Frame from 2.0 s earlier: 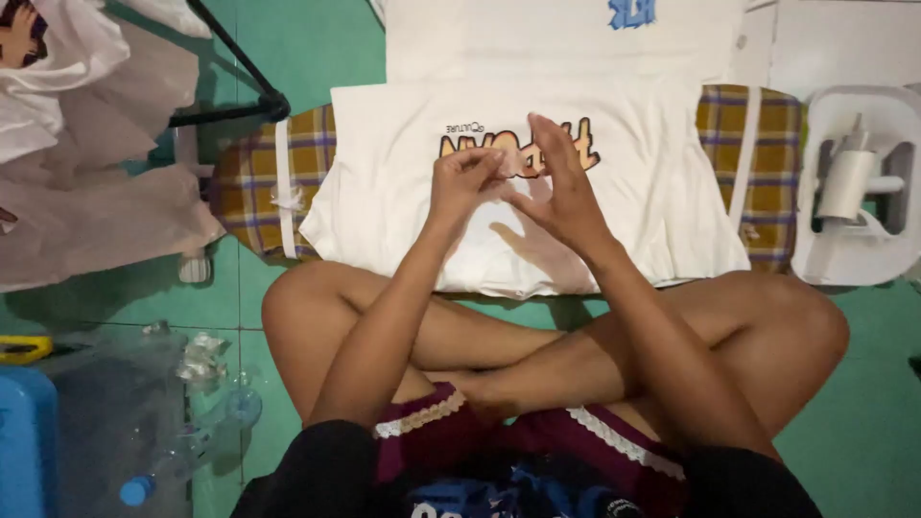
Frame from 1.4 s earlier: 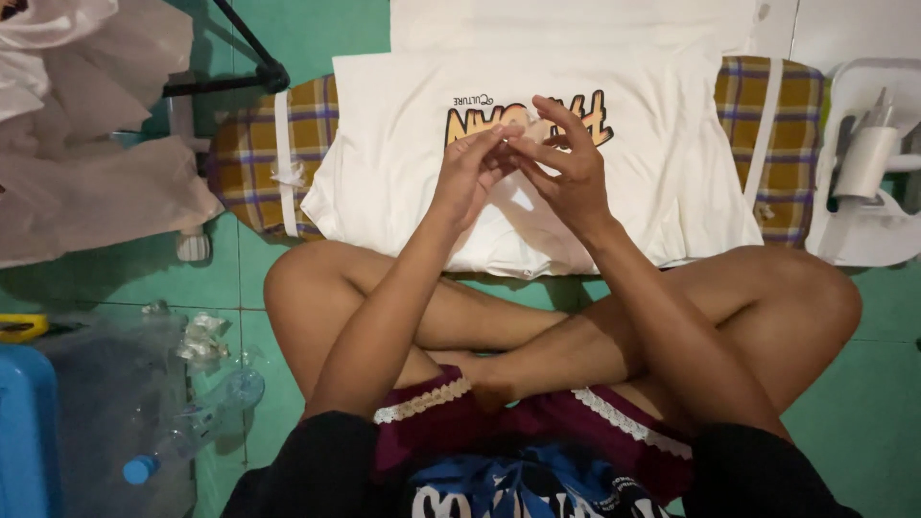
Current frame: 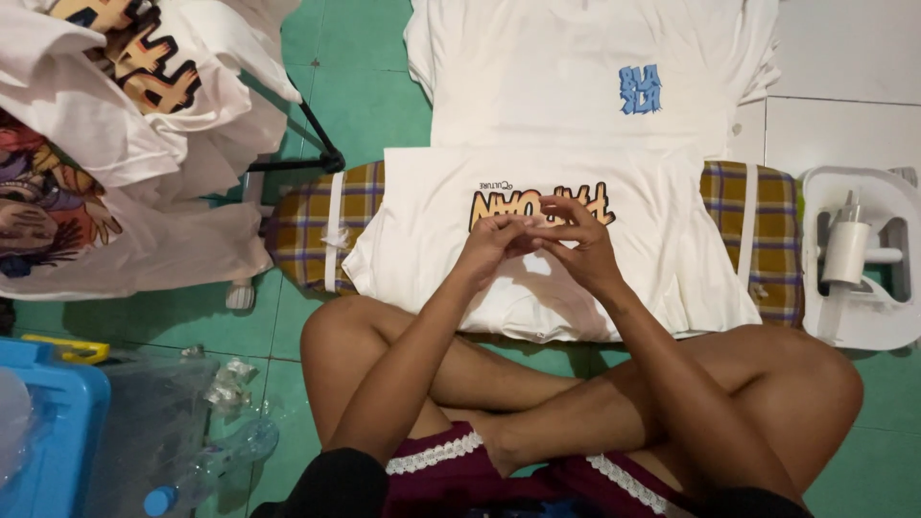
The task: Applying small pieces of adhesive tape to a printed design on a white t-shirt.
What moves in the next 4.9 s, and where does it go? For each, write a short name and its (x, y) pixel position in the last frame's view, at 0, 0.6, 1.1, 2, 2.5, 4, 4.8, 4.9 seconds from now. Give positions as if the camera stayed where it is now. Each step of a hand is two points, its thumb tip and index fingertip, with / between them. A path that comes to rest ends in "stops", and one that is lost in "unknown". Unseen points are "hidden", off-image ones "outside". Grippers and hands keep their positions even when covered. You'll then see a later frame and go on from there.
small piece of clear adhesive tape: (537, 222) (539, 226) (537, 223) (547, 230) (545, 227) (569, 203) (544, 214) (544, 216)
left hand: (534, 220)/(539, 218) (531, 220)/(537, 218) (537, 218)/(537, 213) (542, 232)/(553, 221) (538, 231)/(545, 232) (591, 273)/(581, 216) (539, 222)/(551, 207) (537, 222)/(552, 209)
right hand: (532, 242)/(530, 231) (531, 245)/(535, 233) (534, 236)/(538, 228) (545, 224)/(543, 229) (553, 222)/(542, 232) (584, 200)/(563, 196) (550, 220)/(548, 215) (549, 218)/(547, 216)

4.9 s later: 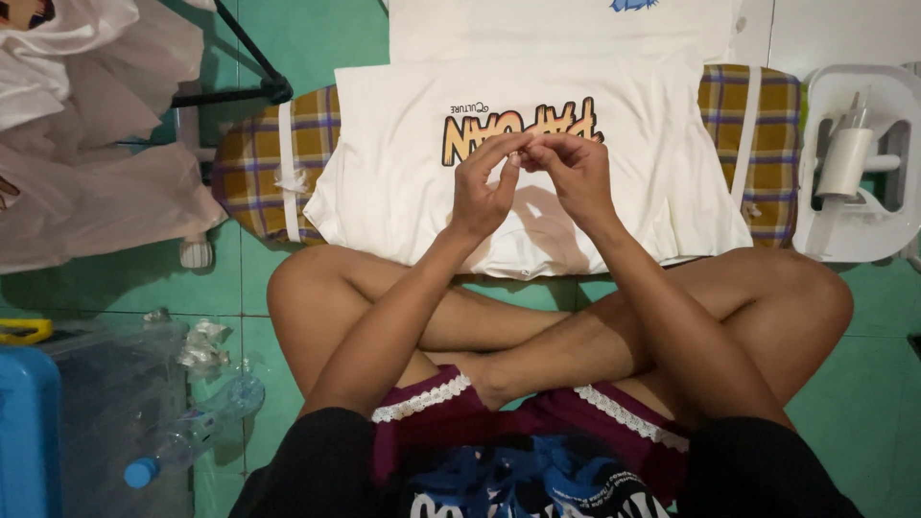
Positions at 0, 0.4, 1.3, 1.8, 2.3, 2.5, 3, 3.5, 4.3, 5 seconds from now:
small piece of clear adhesive tape: (524, 145) (526, 141) (593, 140) (558, 148) hidden hidden hidden hidden hidden hidden
left hand: (517, 153)/(532, 136) (527, 149)/(534, 139) (507, 173)/(471, 109) (463, 183)/(433, 98) (459, 182)/(430, 93) (454, 185)/(431, 92) (453, 187)/(431, 91) (459, 192)/(429, 90) (460, 191)/(429, 92) (457, 148)/(427, 94)
right hand: (529, 146)/(527, 144) (526, 150)/(526, 146) (577, 130)/(614, 78) (538, 143)/(542, 110) (448, 194)/(445, 150) (439, 198)/(436, 148) (449, 190)/(440, 162) (445, 186)/(442, 152) (443, 175)/(442, 125) (466, 172)/(478, 122)

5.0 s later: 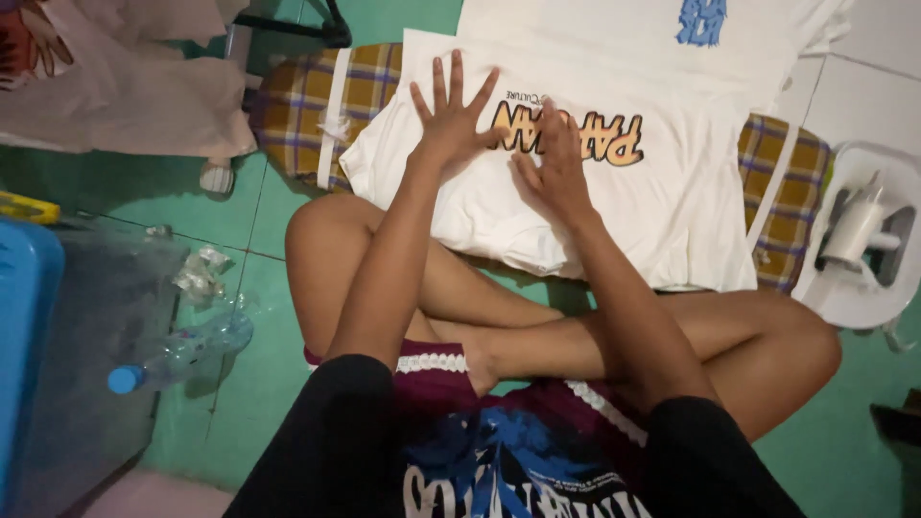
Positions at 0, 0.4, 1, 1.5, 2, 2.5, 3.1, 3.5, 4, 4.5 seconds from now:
small piece of clear adhesive tape: hidden hidden hidden hidden (514, 105) (541, 109) hidden hidden hidden (537, 122)
left hand: (512, 128)/(496, 69) (494, 118)/(494, 69) (496, 116)/(496, 66) (499, 120)/(496, 66) (502, 121)/(509, 106) (538, 111)/(539, 97) (517, 112)/(520, 77) (522, 130)/(523, 79) (521, 128)/(522, 78) (527, 119)/(534, 123)
right hand: (516, 153)/(544, 105) (507, 171)/(524, 124) (503, 160)/(516, 113) (506, 150)/(519, 108) (514, 144)/(527, 106) (524, 142)/(532, 110) (518, 152)/(531, 110) (519, 150)/(527, 113) (529, 150)/(529, 129) (547, 139)/(552, 112)

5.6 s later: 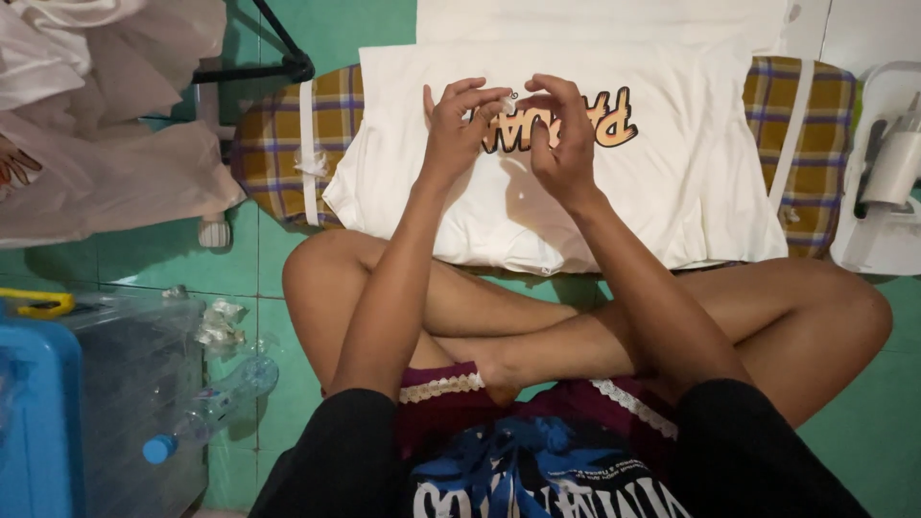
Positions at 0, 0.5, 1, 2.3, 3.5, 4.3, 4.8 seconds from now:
small piece of clear adhesive tape: (509, 107) (510, 106) (511, 105) (510, 115) (502, 124) (520, 118) (530, 119)
left hand: (502, 101)/(512, 95) (504, 102)/(515, 96) (502, 109)/(518, 99) (514, 111)/(514, 113) (511, 118)/(503, 109) (491, 125)/(486, 75) (507, 180)/(489, 72)
right hand: (543, 123)/(535, 84) (537, 126)/(526, 81) (536, 125)/(518, 84) (508, 119)/(522, 83) (502, 130)/(516, 93) (525, 145)/(523, 113) (543, 165)/(534, 121)

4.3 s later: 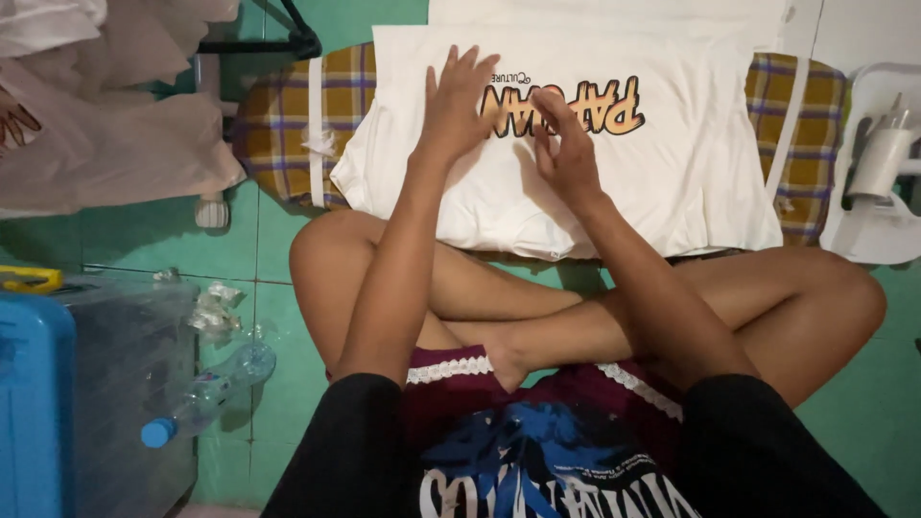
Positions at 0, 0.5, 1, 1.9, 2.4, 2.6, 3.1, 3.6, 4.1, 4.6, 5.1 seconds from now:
small piece of clear adhesive tape: (534, 99) (548, 98) hidden hidden hidden hidden hidden hidden hidden hidden (548, 125)
left hand: (500, 108)/(497, 58) (514, 165)/(501, 55) (524, 152)/(499, 53) (526, 153)/(499, 50) (541, 147)/(529, 67) (536, 150)/(528, 66) (538, 150)/(530, 67) (543, 145)/(530, 65) (534, 119)/(527, 65) stops
right hand: (537, 127)/(538, 94) (557, 146)/(553, 99) (515, 149)/(511, 108) (516, 138)/(529, 82) (541, 138)/(535, 93) (547, 147)/(537, 101) (530, 136)/(531, 99) (545, 126)/(545, 84) (564, 121)/(562, 84) (565, 138)/(555, 105) (559, 138)/(550, 126)

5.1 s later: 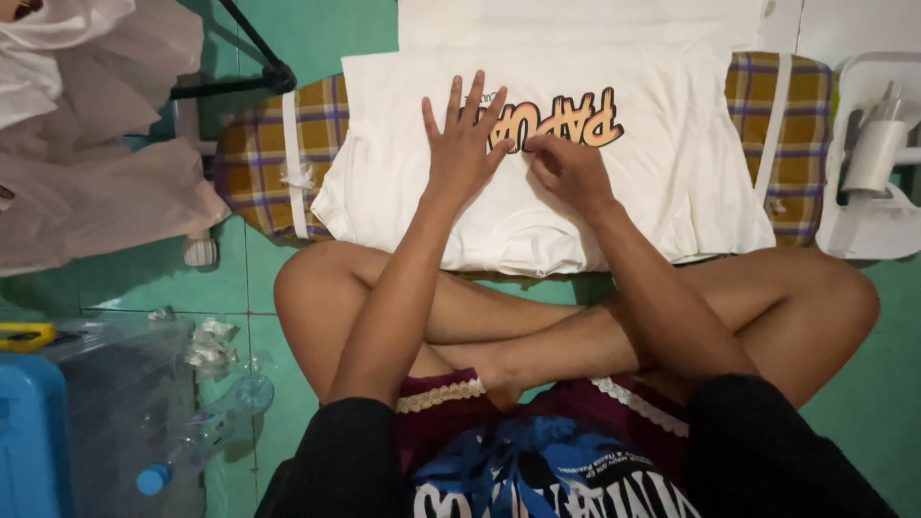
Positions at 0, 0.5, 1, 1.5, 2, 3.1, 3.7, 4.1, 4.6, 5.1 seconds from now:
small piece of clear adhesive tape: (527, 145) (537, 140) (550, 123) hidden hidden (552, 126) (564, 134) (586, 88) (559, 100) (565, 102)
left hand: (513, 140)/(504, 87) (517, 146)/(520, 146) (518, 152)/(512, 146) (539, 179)/(546, 135) (537, 194)/(547, 166) stops
right hand: (540, 157)/(529, 147) (555, 146)/(541, 142) (568, 134)/(553, 117) (560, 126)/(566, 93) (563, 128)/(554, 92) (552, 127)/(555, 102) (574, 140)/(569, 125) (585, 88)/(588, 85) (558, 117)/(560, 92) (562, 113)/(569, 96)

